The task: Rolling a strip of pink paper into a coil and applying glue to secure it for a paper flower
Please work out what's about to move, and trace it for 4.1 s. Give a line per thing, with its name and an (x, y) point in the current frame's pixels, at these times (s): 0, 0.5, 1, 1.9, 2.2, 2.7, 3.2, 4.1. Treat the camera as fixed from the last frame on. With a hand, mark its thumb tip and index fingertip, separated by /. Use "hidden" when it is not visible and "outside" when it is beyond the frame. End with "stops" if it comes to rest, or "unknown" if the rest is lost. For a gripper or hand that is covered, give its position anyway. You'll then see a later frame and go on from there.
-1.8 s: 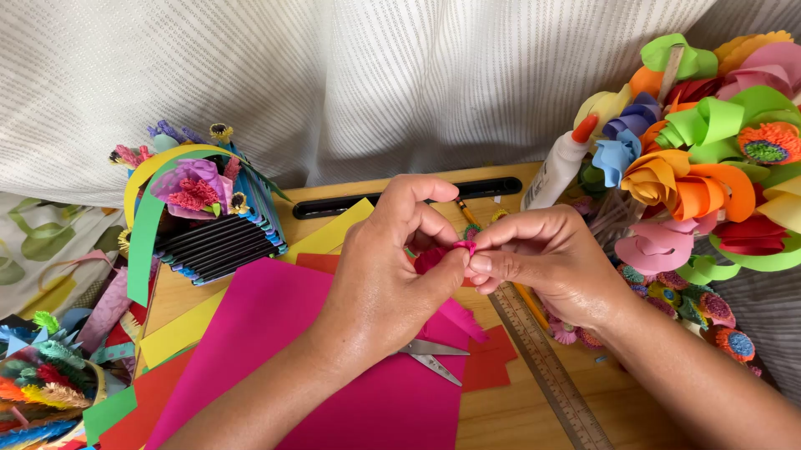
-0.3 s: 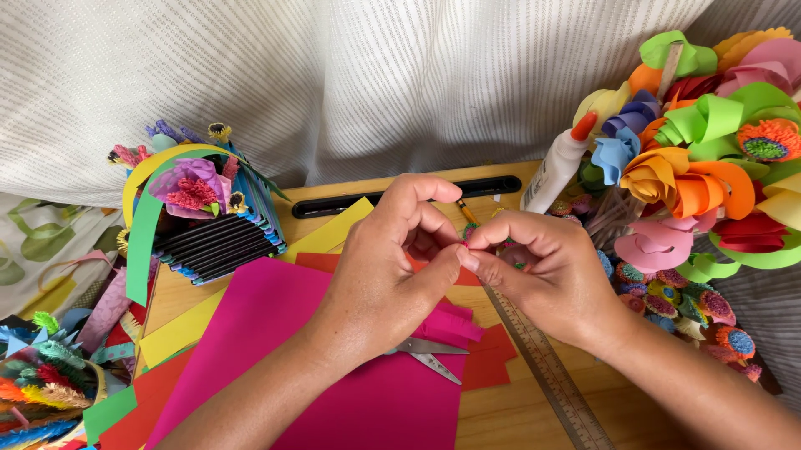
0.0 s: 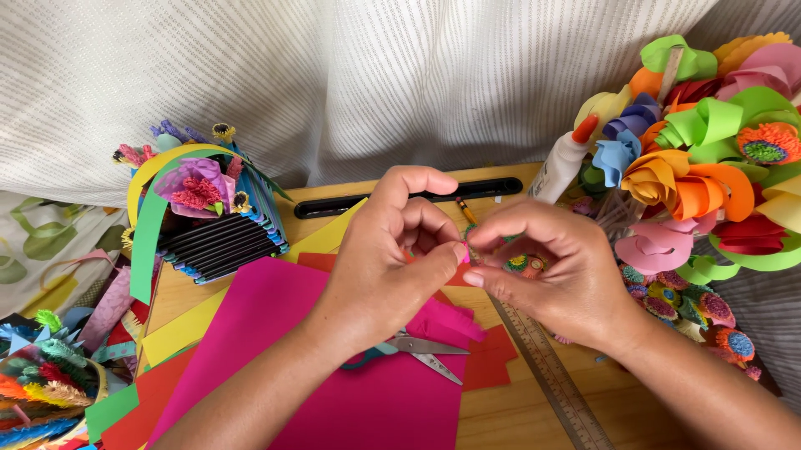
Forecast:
fringed pink paper strip: (462, 257) (472, 267) (474, 262) (444, 264) (445, 260) (472, 254) (454, 251) (470, 257)
left hand: (461, 250)/(452, 191) (475, 260)/(462, 190) (474, 261)/(462, 190) (471, 259)/(451, 191) (466, 258)/(452, 187) (477, 258)/(471, 258) (479, 253)/(473, 263) (492, 270)/(486, 270)
right hand: (466, 278)/(472, 243) (472, 285)/(463, 248) (471, 272)/(463, 247) (479, 258)/(472, 237) (476, 270)/(466, 241) (480, 265)/(469, 240) (478, 256)/(476, 235) (490, 282)/(481, 246)

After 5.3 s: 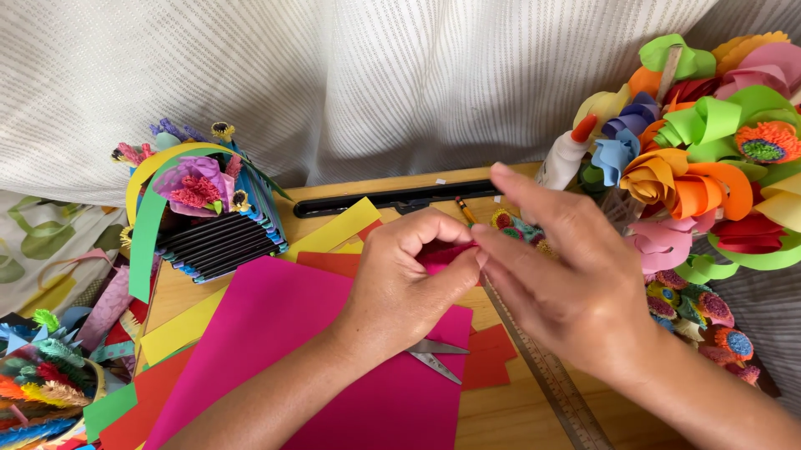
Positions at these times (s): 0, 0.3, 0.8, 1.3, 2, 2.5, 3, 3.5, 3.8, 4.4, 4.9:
fringed pink paper strip: (448, 255) (483, 251) (479, 255) (467, 261) (469, 255) (478, 264) (496, 292) (487, 294) (435, 303) (405, 292) (414, 294)
left hand: (476, 251)/(475, 260) (479, 253)/(474, 244) (484, 267)/(485, 269) (459, 277)/(475, 228) (489, 255)/(483, 265) (487, 260)/(485, 266) (489, 292)/(498, 283) (484, 289)/(496, 283) (440, 303)/(440, 303) (419, 285)/(417, 283) (424, 289)/(423, 287)
right hand: (481, 253)/(480, 227) (500, 267)/(478, 218) (495, 294)/(482, 247) (487, 279)/(485, 242) (477, 275)/(481, 235) (486, 283)/(488, 248) (500, 317)/(498, 283) (489, 318)/(486, 287) (446, 342)/(444, 302) (423, 303)/(422, 280) (419, 304)/(424, 279)

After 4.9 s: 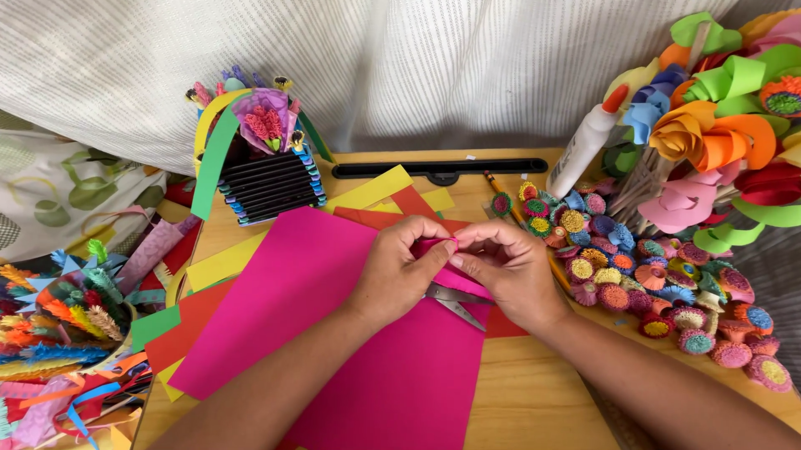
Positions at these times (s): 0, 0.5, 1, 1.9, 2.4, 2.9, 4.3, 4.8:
left hand: (454, 242)/(453, 240) (449, 246)/(452, 242) (454, 249)/(460, 247) (454, 244)/(451, 242) (453, 246)/(452, 249) (454, 247)/(450, 248) (421, 227)/(408, 203) (457, 249)/(455, 240)
right hand: (447, 259)/(453, 236) (455, 259)/(457, 239) (462, 250)/(462, 242) (462, 254)/(461, 242) (462, 258)/(464, 245) (463, 257)/(462, 247) (471, 252)/(471, 241) (464, 249)/(463, 237)

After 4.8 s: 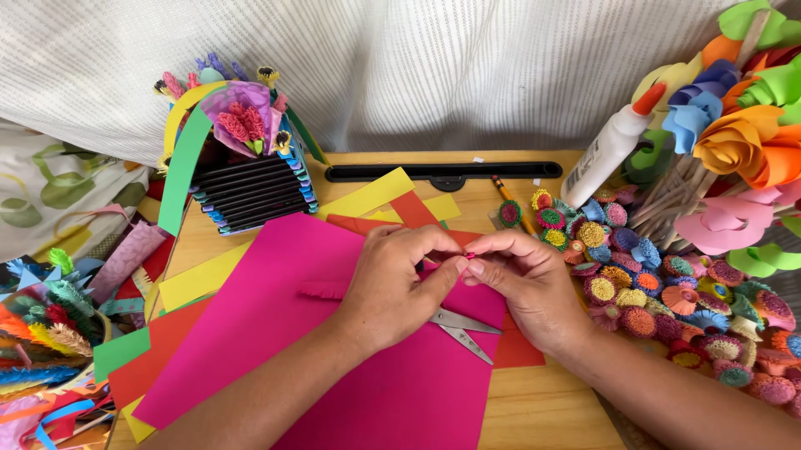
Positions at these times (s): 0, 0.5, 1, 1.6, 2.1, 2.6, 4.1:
fringed pink paper strip: (448, 260) (445, 267) (443, 271) (461, 270) (462, 270) (460, 265) (472, 263)
left hand: (465, 267)/(464, 257) (457, 267)/(453, 273) (455, 268)/(449, 273) (458, 263)/(457, 273) (455, 267)/(451, 274) (458, 261)/(449, 268) (464, 265)/(491, 241)
right hand: (472, 264)/(471, 250) (468, 275)/(467, 264) (467, 281)/(467, 268) (473, 279)/(474, 267) (472, 276)/(471, 266) (468, 280)/(466, 261) (476, 268)/(468, 263)

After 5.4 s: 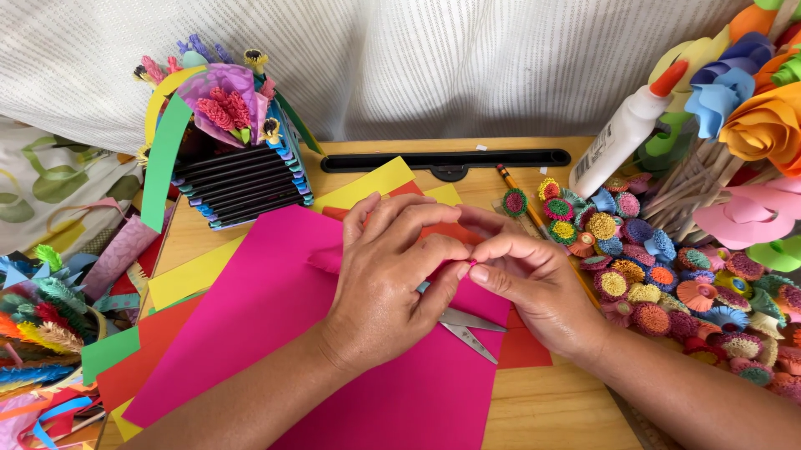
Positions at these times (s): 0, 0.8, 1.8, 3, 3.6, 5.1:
fringed pink paper strip: (468, 262) (464, 263) (464, 264) (473, 268) (493, 185) (518, 189)
left hand: (466, 257)/(463, 258) (461, 255)/(459, 262) (460, 266)/(451, 267) (477, 268)/(468, 267) (501, 187)/(489, 202) (520, 185)/(516, 190)
right hand: (474, 271)/(472, 265) (473, 268)/(462, 258) (475, 268)/(476, 243) (477, 276)/(477, 254) (501, 205)/(510, 169) (503, 217)/(520, 161)

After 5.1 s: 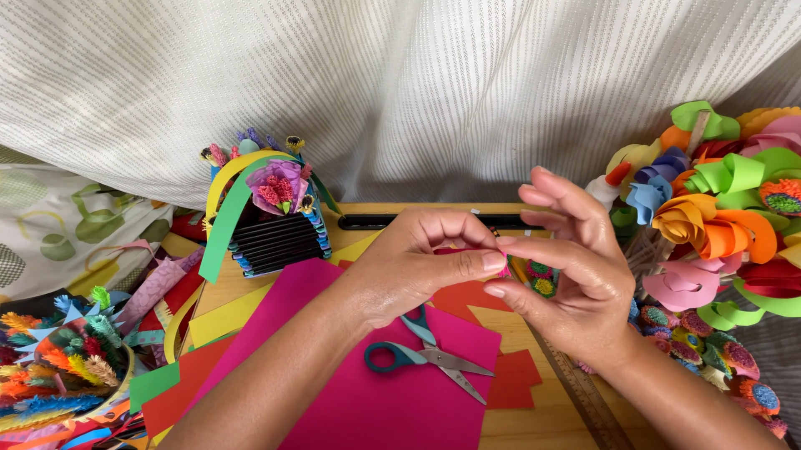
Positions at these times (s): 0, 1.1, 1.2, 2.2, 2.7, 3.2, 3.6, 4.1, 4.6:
fringed pink paper strip: (502, 265) (499, 258) (504, 263) (490, 255) (487, 250) (493, 254) (485, 250) (486, 251) (502, 258)
left hand: (503, 263)/(501, 265) (502, 256)/(498, 261) (502, 257)/(498, 260) (502, 250)/(500, 257) (505, 248)/(498, 257) (513, 264)/(516, 265) (513, 255)/(507, 259) (505, 249)/(496, 256) (511, 255)/(514, 255)
right hand: (491, 286)/(503, 245) (501, 274)/(508, 240) (505, 281)/(510, 245) (504, 258)/(511, 239) (509, 262)/(514, 239) (505, 284)/(516, 250) (506, 270)/(515, 241) (505, 257)/(505, 235) (509, 277)/(512, 244)

